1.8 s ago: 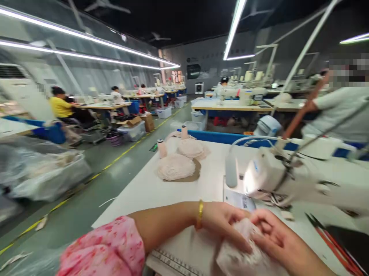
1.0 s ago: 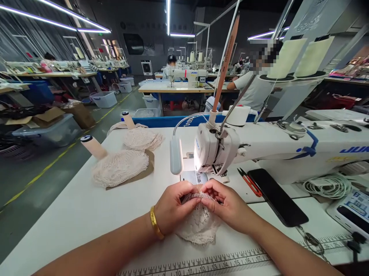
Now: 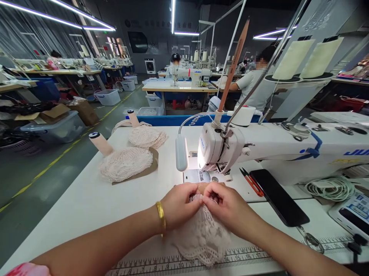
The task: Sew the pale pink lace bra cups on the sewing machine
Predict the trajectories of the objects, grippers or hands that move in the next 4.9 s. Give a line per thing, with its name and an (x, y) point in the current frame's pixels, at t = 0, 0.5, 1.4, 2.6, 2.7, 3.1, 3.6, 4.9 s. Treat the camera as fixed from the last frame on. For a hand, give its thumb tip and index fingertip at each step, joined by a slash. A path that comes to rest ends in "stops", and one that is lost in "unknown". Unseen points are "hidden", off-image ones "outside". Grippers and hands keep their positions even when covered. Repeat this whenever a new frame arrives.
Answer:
pale pink lace bra cup: (202, 232) (204, 211) (204, 205) (202, 183) (202, 181) (201, 183) (203, 186) (202, 179)
left hand: (205, 200)/(194, 206) (200, 189)/(203, 193) (201, 189)/(205, 187) unknown
right hand: (204, 197)/(209, 205) (207, 185)/(208, 188) (212, 185)/(204, 183) (213, 184)/(210, 187) (214, 182)/(211, 184) (213, 181)/(211, 186) (209, 191)/(211, 198) (213, 188)/(204, 191)

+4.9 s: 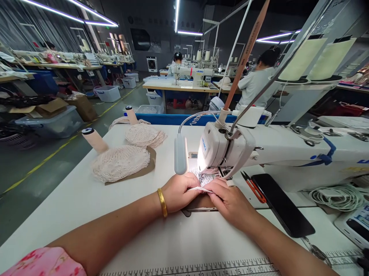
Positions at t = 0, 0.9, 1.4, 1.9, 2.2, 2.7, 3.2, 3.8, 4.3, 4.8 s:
pale pink lace bra cup: (201, 182) (200, 179) (198, 178) (198, 173) (195, 190) (203, 200) (205, 195) (202, 186) (202, 178) (198, 172)
left hand: (202, 190)/(203, 196) (196, 193)/(200, 197) (196, 188)/(200, 193) (194, 183)/(197, 185) (200, 194)/(188, 196) (199, 201)/(199, 202) (200, 195)/(199, 196) (199, 204)/(203, 208) (196, 191)/(199, 196) (195, 186)/(196, 181)
right hand: (212, 191)/(203, 195) (217, 195)/(203, 193) (219, 193)/(204, 189) (216, 191)/(204, 182) (211, 197)/(198, 191) (216, 197)/(205, 203) (220, 194)/(206, 193) (214, 201)/(204, 206) (218, 194)/(203, 192) (217, 189)/(204, 180)

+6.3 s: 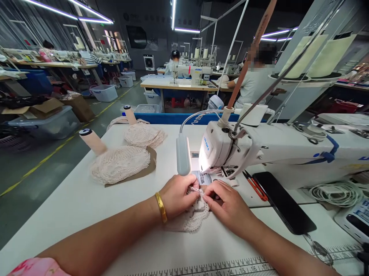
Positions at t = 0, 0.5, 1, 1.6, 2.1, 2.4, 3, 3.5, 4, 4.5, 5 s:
pale pink lace bra cup: (194, 211) (195, 215) (197, 215) (198, 216) (193, 215) (194, 215) (196, 217) (198, 216) (201, 212) (198, 201) (199, 198)
left hand: (197, 194)/(195, 193) (202, 194)/(197, 202) (204, 194)/(198, 201) (204, 195)/(199, 198) (203, 191)/(206, 195) (203, 190)/(204, 199) (207, 195)/(213, 193) (200, 191)/(194, 195) (203, 194)/(203, 198) (197, 189)/(200, 194) (196, 190)/(198, 194)
right hand: (206, 195)/(209, 201) (207, 193)/(204, 194) (209, 192)/(209, 198) (211, 193)/(210, 200) (210, 192)/(208, 194) (210, 193)/(207, 192) (211, 192)/(209, 198) (208, 188)/(211, 196) (210, 188)/(207, 194) (219, 191)/(205, 190) (219, 190)/(206, 187)

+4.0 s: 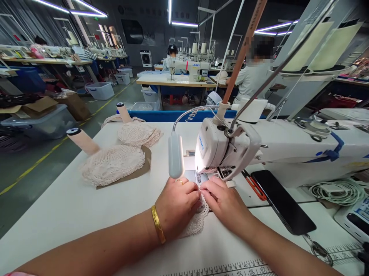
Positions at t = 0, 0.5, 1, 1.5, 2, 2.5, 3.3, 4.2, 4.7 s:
pale pink lace bra cup: (197, 215) (194, 203) (195, 200) (195, 196) (196, 187) (197, 179) (195, 185) (195, 179) (194, 173)
left hand: (199, 196)/(199, 199) (193, 190)/(196, 196) (192, 191)/(194, 196) (192, 189)/(193, 194) (195, 204)/(192, 204) (190, 186)/(196, 188) (195, 201)/(198, 204) (194, 193)/(197, 196) (194, 186)/(195, 189)
right hand: (207, 189)/(203, 195) (216, 192)/(202, 190) (216, 191)/(203, 187) (215, 190)/(202, 182) (209, 193)/(201, 186) (206, 182)/(203, 189) (214, 195)/(202, 196) (212, 190)/(202, 189) (211, 188)/(202, 181)

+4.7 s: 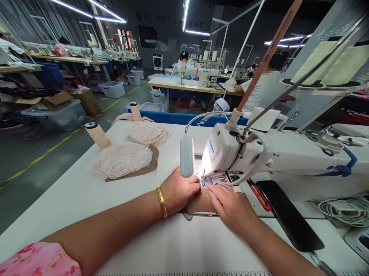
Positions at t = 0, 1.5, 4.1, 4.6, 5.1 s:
pale pink lace bra cup: (199, 176) (208, 193) (126, 120) (124, 122) (124, 117)
pale pink lace bra cup: (122, 158) (122, 158) (122, 158) (122, 158) (119, 165)
left hand: (199, 187)/(199, 191) (200, 199)/(203, 203) (150, 111)/(147, 109) (142, 129)/(138, 125) (129, 169)/(124, 170)
right hand: (215, 192)/(206, 184) (220, 199)/(208, 202) (216, 201)/(203, 196) (214, 205)/(202, 202) unknown

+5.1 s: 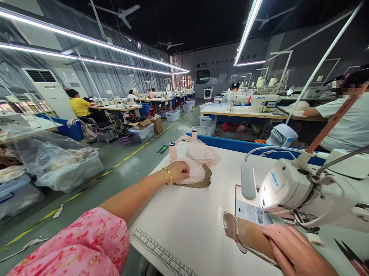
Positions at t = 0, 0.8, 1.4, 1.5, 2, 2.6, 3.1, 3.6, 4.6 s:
pale pink lace bra cup: (189, 171) (265, 258) (270, 249) (271, 249) (276, 255) (273, 250) (274, 249) (267, 261) (270, 248)
left hand: (192, 176)/(188, 176) (255, 236)/(248, 229) (261, 227)/(262, 236) (260, 228)/(267, 238) (265, 233)/(276, 242) (268, 230)/(269, 237) (272, 244)/(269, 248) (256, 228)/(258, 230) (262, 229)/(262, 230)

